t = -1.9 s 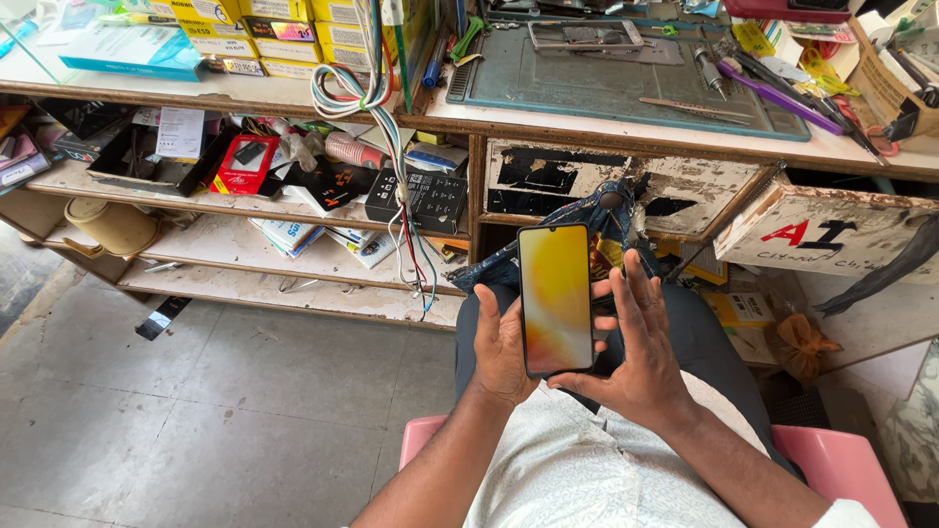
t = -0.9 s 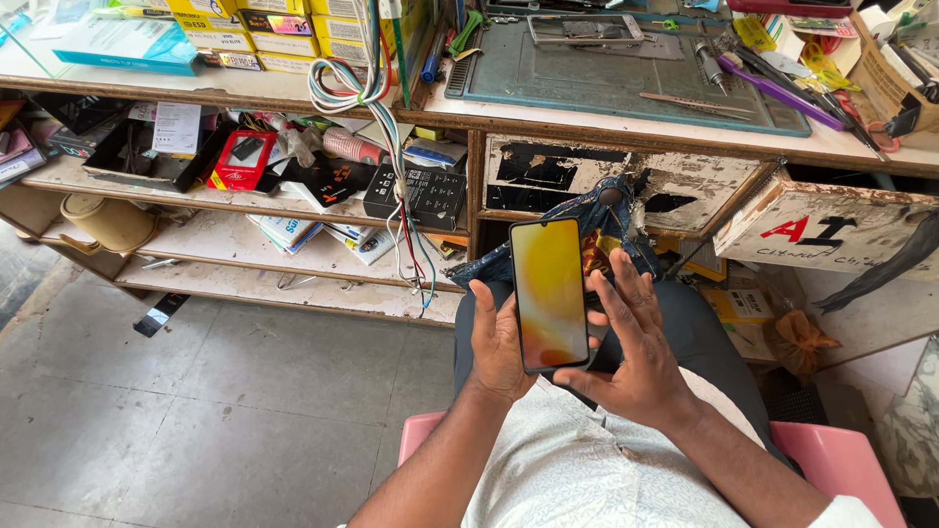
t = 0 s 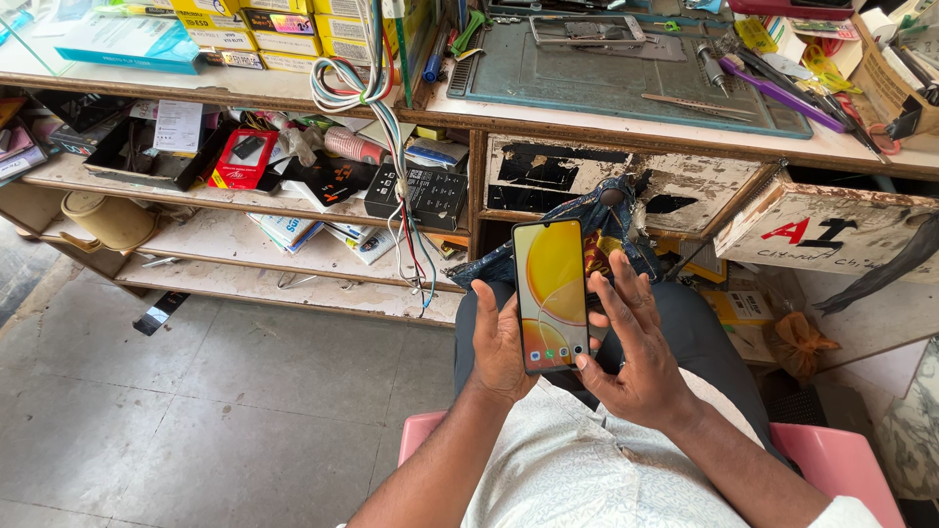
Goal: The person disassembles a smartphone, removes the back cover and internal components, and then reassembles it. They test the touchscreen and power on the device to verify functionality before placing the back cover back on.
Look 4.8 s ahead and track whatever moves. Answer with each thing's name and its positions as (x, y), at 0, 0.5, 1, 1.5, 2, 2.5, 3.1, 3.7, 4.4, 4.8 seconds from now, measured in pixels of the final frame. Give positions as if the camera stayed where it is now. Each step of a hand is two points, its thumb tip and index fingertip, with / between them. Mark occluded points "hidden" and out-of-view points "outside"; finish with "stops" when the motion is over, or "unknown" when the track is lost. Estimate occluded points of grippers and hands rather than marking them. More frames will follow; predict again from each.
left hand: (471, 286)/(575, 275) (471, 285)/(559, 274) stops
right hand: (581, 354)/(598, 281) (572, 373)/(552, 354) (567, 379)/(550, 368) (571, 372)/(560, 362) (570, 370)/(560, 353) (573, 360)/(563, 336) (581, 356)/(564, 345) (582, 360)/(565, 349) (577, 368)/(562, 366) (576, 363)/(558, 344)

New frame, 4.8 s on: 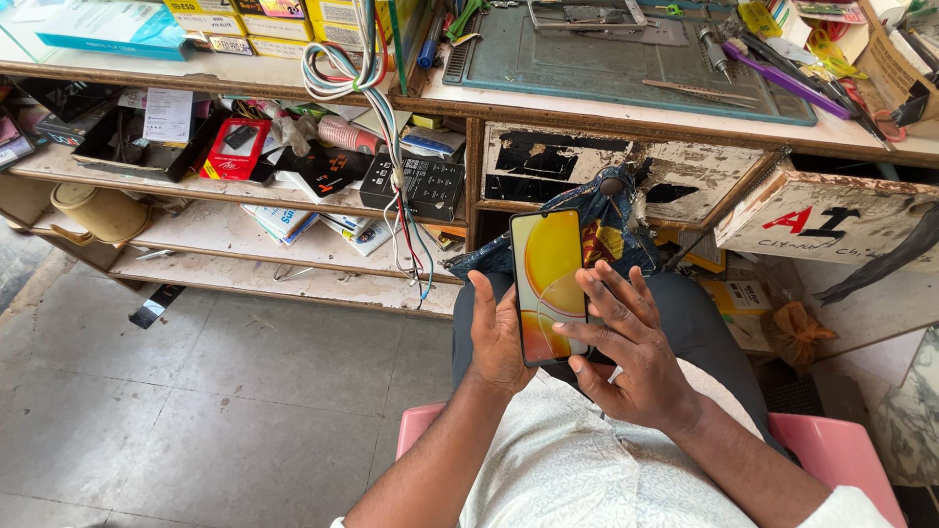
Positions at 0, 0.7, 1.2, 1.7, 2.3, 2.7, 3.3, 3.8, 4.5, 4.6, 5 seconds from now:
right hand: (575, 355)/(557, 336) (580, 353)/(561, 332) (564, 357)/(560, 312) (565, 360)/(559, 318) (564, 363)/(558, 327) (572, 356)/(559, 328) (573, 362)/(557, 353) (572, 360)/(558, 348) (571, 365)/(555, 354) (572, 364)/(555, 352) (571, 360)/(554, 345)

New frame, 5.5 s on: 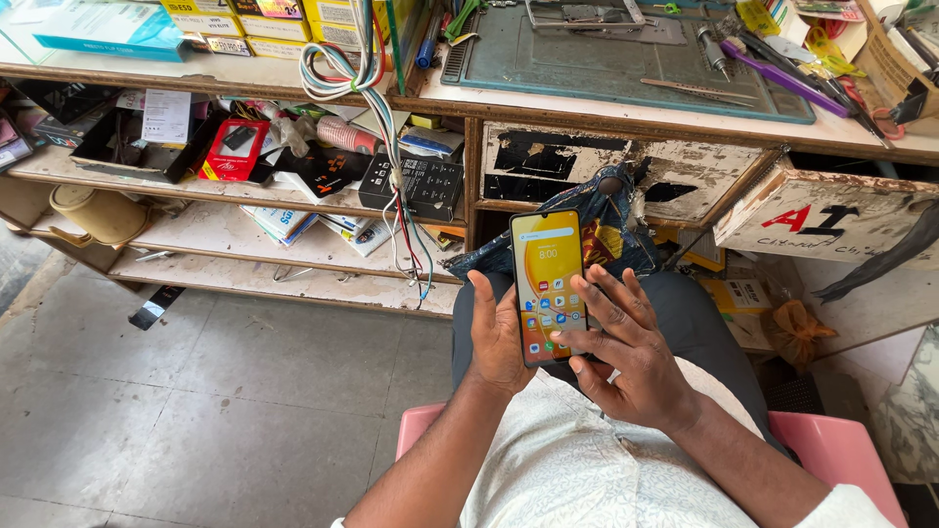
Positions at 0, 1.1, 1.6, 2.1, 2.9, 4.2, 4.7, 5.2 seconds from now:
right hand: (575, 357)/(556, 349) (573, 360)/(558, 350) (574, 359)/(559, 352) (570, 358)/(556, 353) (576, 354)/(558, 330) (558, 369)/(564, 298) (555, 369)/(561, 307) (560, 367)/(567, 308)

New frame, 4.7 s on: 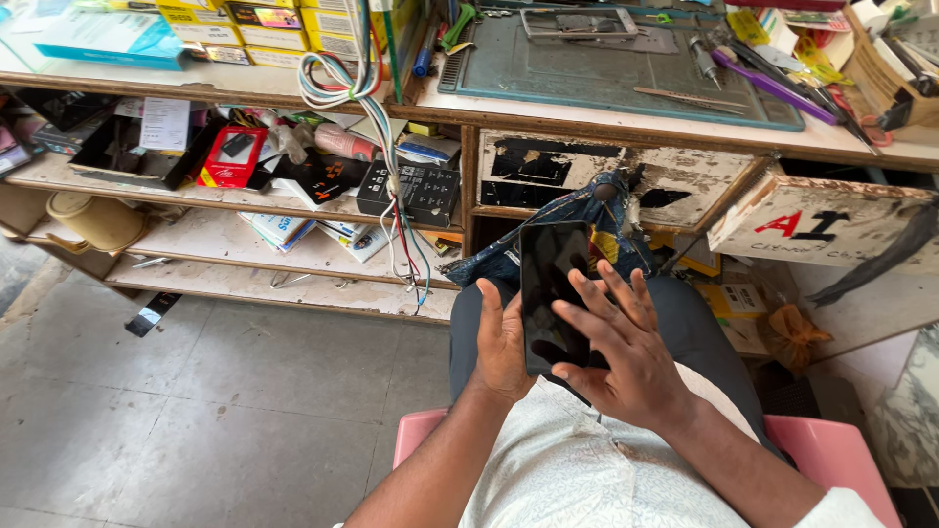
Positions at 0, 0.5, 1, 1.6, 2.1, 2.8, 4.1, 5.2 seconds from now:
smartphone: (556, 298) (555, 297) (554, 296) (548, 294) (550, 295) (548, 298) (548, 279) (585, 310)
metal tweezers: (691, 100) (691, 100) (691, 100) (682, 93) (733, 84) hidden (725, 60) (725, 60)
left hand: (474, 285)/(564, 266) (474, 281)/(565, 265) (476, 280)/(565, 265) (471, 279)/(566, 262) (476, 281)/(566, 264) (473, 280)/(570, 267) (537, 283)/(535, 266) (589, 328)/(589, 318)
right hand: (551, 370)/(556, 309) (555, 368)/(561, 310) (581, 323)/(583, 278) (704, 106)/(699, 94) (728, 76)/(735, 73) (718, 74)/(730, 65) (589, 319)/(574, 283) (608, 302)/(611, 293)

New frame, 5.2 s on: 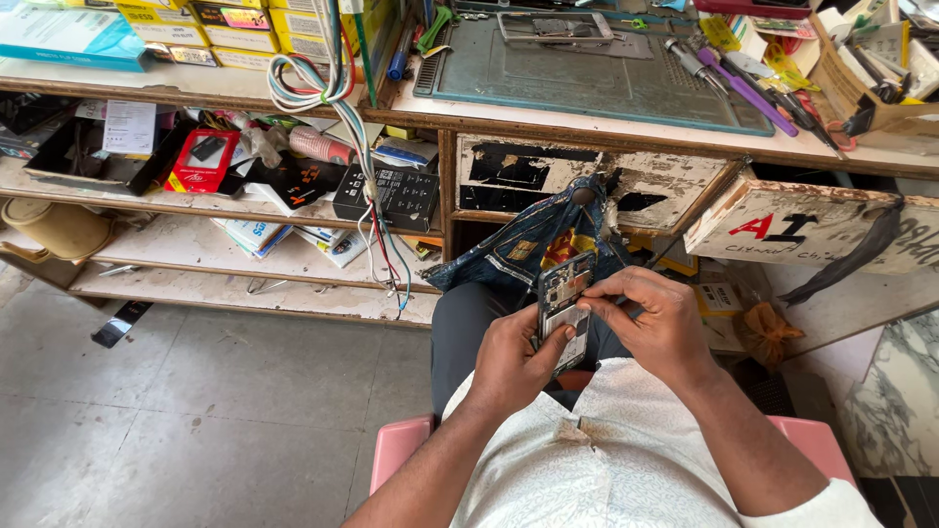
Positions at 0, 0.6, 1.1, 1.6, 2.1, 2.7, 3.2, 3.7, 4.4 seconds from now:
smartphone: (565, 312) (567, 317) (570, 320) (571, 322) (565, 315) (520, 267) (524, 280) (534, 284) (540, 288)
left hand: (570, 330)/(569, 320) (571, 331)/(569, 323) (574, 332)/(572, 329) (572, 332)/(571, 327) (567, 325)/(566, 321) (517, 262)/(517, 245) (513, 274)/(533, 256) (525, 275)/(541, 256) (531, 284)/(546, 260)
right hand: (587, 304)/(590, 295) (589, 311)/(596, 303) (595, 310)/(588, 292) (591, 310)/(588, 300) (585, 303)/(578, 283) (575, 203)/(568, 161) (593, 34)/(591, 24) (592, 24)/(587, 15) (586, 42)/(580, 23)

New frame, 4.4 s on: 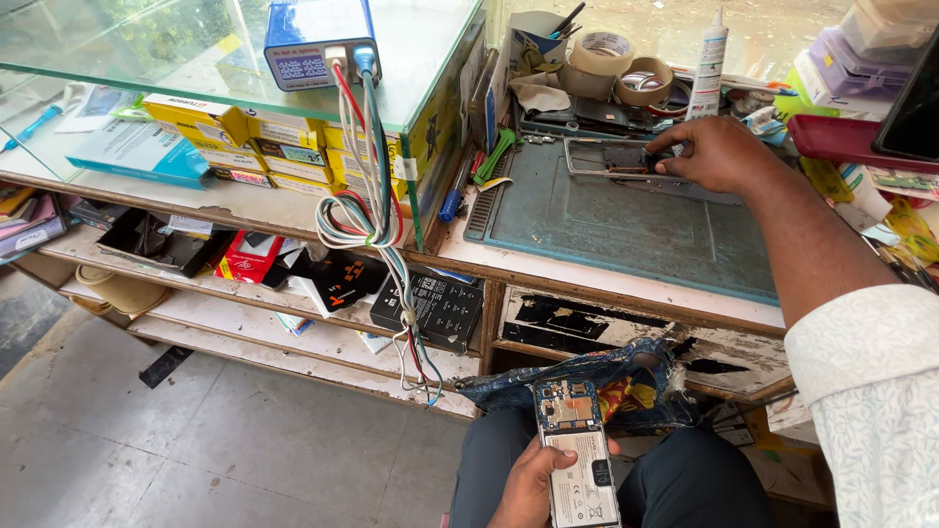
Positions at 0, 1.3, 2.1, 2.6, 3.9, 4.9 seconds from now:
smartphone: (575, 455) (580, 455) (568, 460) (568, 469) (577, 477) (586, 492)
black motherboard cover: (634, 157) (630, 144) (660, 274) (598, 411) (579, 440) (591, 453)
left hand: (565, 454)/(586, 415) (567, 460)/(586, 425) (545, 427)/(580, 418) (551, 434)/(575, 436) (558, 433)/(583, 443) (572, 442)/(592, 462)
right hand: (659, 171)/(654, 148) (662, 147)/(659, 126) (719, 303)/(707, 288) (626, 446)/(627, 428) (601, 441)/(605, 425) (624, 443)/(622, 435)

